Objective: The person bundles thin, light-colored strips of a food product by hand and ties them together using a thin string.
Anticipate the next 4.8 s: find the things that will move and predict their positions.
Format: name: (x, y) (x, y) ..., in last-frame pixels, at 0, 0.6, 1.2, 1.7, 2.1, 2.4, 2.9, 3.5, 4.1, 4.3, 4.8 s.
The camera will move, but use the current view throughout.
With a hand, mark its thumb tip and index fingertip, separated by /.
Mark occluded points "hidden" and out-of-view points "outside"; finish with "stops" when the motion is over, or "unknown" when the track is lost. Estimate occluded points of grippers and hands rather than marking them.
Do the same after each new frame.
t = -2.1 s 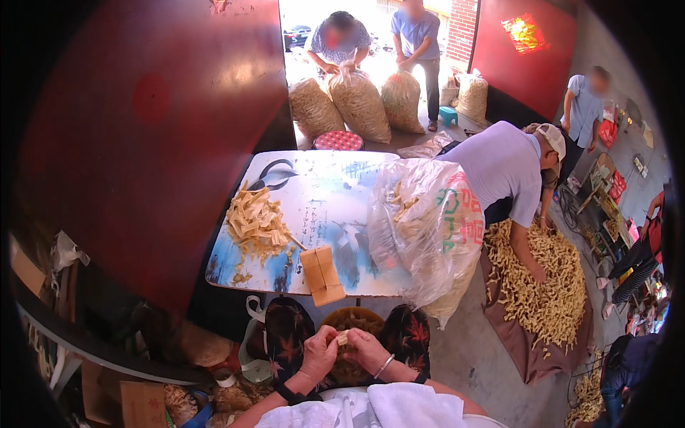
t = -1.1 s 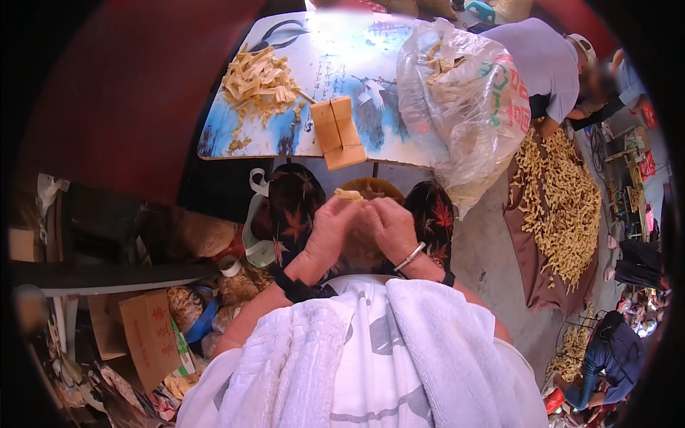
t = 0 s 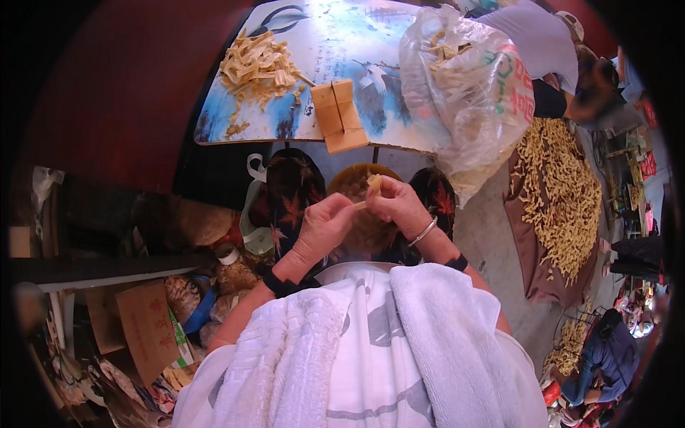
pale yellow tofu skin strip: (366, 198) (342, 103) (323, 174) (350, 194) (352, 202) (358, 206) (350, 194) (361, 192) (355, 186) (349, 184) (358, 196)
left hand: (351, 208)/(351, 211) (326, 108)/(325, 110) (324, 159)/(328, 157) (348, 199)/(347, 199) (354, 202)/(361, 202) (356, 208)/(355, 200) (350, 199)/(354, 192) (361, 203)/(355, 199) (350, 189)/(350, 177) (356, 193)/(356, 179) (361, 206)/(355, 209)
right hand: (367, 196)/(366, 195) (356, 99)/(361, 99) (375, 187)/(375, 183) (358, 192)/(356, 188) (352, 211)/(354, 209) (364, 198)/(362, 197) (352, 191)/(347, 195) (361, 191)/(360, 198) (361, 196)/(362, 199) (357, 198)/(362, 193) (363, 190)/(364, 192)

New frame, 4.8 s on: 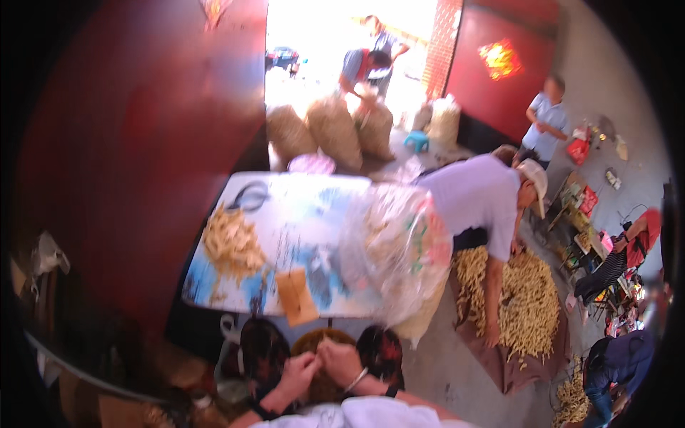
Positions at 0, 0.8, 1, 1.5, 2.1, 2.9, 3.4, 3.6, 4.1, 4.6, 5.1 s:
pale yellow tofu skin strip: (318, 354) (319, 338) (316, 336) (320, 337) (299, 286) (306, 331) (327, 339) (314, 337) (299, 355) (307, 353) (314, 352)
left hand: (320, 361)/(316, 364) (315, 357)/(313, 348) (312, 352)/(311, 348) (316, 352)/(317, 350) (288, 291)/(288, 293) (298, 334)/(301, 331) (320, 347)/(322, 342) (312, 340)/(314, 342) (311, 360)/(309, 354) (309, 364)/(305, 365) (313, 356)/(306, 354)
right hand: (321, 350)/(322, 351) (317, 347)/(321, 350) (319, 337)/(319, 342) (321, 332)/(321, 333) (309, 279)/(315, 280) (334, 351)/(332, 345) (322, 341)/(317, 338) (316, 338)/(314, 332) (284, 363)/(283, 358) (298, 350)/(296, 345) (314, 350)/(308, 345)

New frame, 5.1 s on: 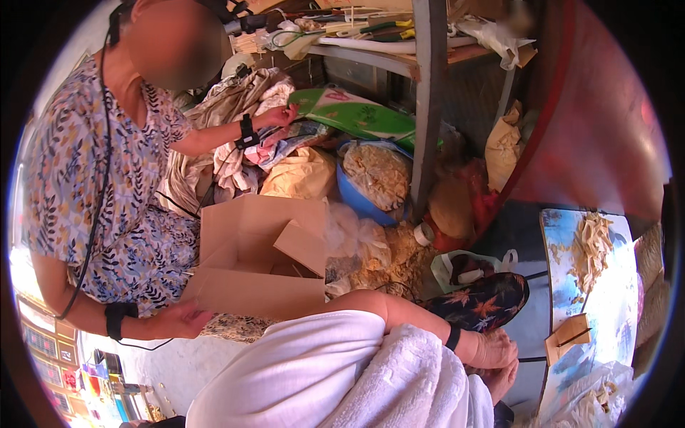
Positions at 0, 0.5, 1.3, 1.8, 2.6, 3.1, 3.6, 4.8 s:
pale yellow tofu skin strip: (506, 360) (506, 367) (510, 370) (517, 371) (509, 370) (549, 352) (569, 331) (571, 275)
left hand: (505, 360)/(505, 353) (497, 371)/(503, 366) (513, 358)/(513, 360) (506, 370)/(511, 367) (500, 359)/(494, 358) (546, 346)/(545, 342) (566, 325)/(563, 322) (568, 281)/(569, 282)
right hand: (507, 359)/(510, 351) (509, 370)/(504, 359) (504, 379)/(501, 375) (519, 372)/(514, 370) (509, 370)/(508, 372) (555, 360)/(549, 358) (570, 339)/(570, 344) (521, 406)/(526, 400)

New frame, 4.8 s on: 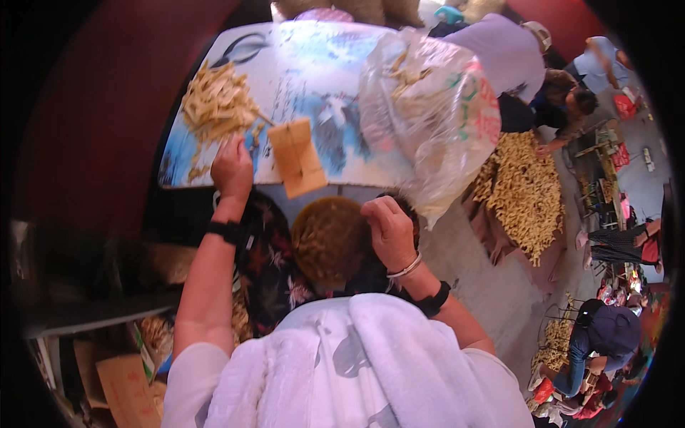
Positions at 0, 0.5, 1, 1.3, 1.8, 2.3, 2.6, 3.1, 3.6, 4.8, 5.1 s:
long pale yellow tofu skin strip: hidden hidden (434, 93) (422, 98) (345, 216) (339, 228) (318, 243) (290, 253) (349, 214) (311, 263) (367, 224)
left hand: (241, 141)/(243, 138) (242, 143)/(243, 141) (243, 144)/(243, 142) (242, 146)/(243, 142) (253, 177)/(256, 177) (323, 247)/(329, 247) (233, 300)/(241, 295) (186, 273)/(197, 262) (352, 236)/(357, 228) (253, 297)/(243, 276) (332, 265)/(343, 255)
right hand: (381, 211)/(372, 207) (394, 120)/(392, 96) (434, 99)/(428, 91) (422, 107)/(421, 106) (327, 266)/(327, 260) (343, 266)/(332, 260) (399, 184)/(393, 182) (346, 215)/(338, 221) (333, 287)/(326, 283) (390, 168)/(377, 165) (364, 227)/(359, 219)

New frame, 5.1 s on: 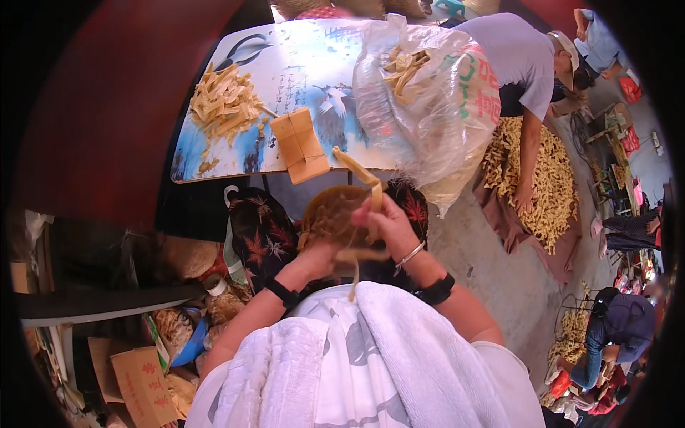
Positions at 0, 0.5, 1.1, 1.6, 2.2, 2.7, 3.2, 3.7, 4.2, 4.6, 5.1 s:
long pale yellow tofu skin strip: (372, 209) (338, 201) (345, 233) (330, 235) (314, 224) (340, 225) (330, 227) (330, 226) (331, 225) (333, 214) (327, 221)
left hand: (340, 251)/(351, 241) (344, 215)/(347, 217) (329, 223)/(343, 241) (321, 241)/(324, 236) (315, 223)/(320, 221) (324, 245)/(328, 235) (326, 232)/(326, 226) (327, 233)/(325, 221) (324, 229)/(323, 214) (327, 225)/(325, 221) (318, 223)/(320, 222)
right hand: (369, 210)/(364, 204) (337, 243)/(336, 234) (335, 235)/(335, 225) (338, 229)/(335, 223) (321, 260)/(314, 254) (343, 224)/(337, 221) (330, 231)/(327, 231) (334, 227)/(335, 218) (332, 227)/(333, 217) (337, 213)/(332, 206) (338, 219)/(334, 210)

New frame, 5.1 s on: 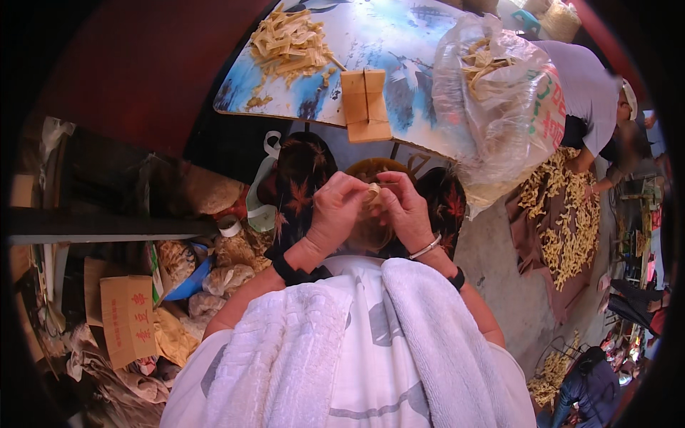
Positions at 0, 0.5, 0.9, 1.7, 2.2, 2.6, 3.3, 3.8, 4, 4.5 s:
long pale yellow tofu skin strip: (372, 190) (363, 187) (372, 193) (374, 192) (364, 102) (364, 98) (325, 185) (322, 207) (347, 191) hidden
left hand: (362, 190)/(365, 190) (363, 191)/(368, 183) (371, 211)/(374, 207) (355, 203)/(361, 205) (344, 101)/(343, 107) (348, 94)/(346, 100) (318, 164)/(332, 164) (313, 202)/(324, 201) (342, 199)/(346, 198) (344, 190)/(345, 185)
right hand: (384, 191)/(382, 181) (380, 202)/(378, 196) (372, 193)/(369, 186) (373, 189)/(375, 195) (389, 92)/(385, 98) (380, 96)/(385, 96) (409, 189)/(410, 188) (378, 186)/(377, 188) (361, 198)/(357, 191) (352, 187)/(351, 183)

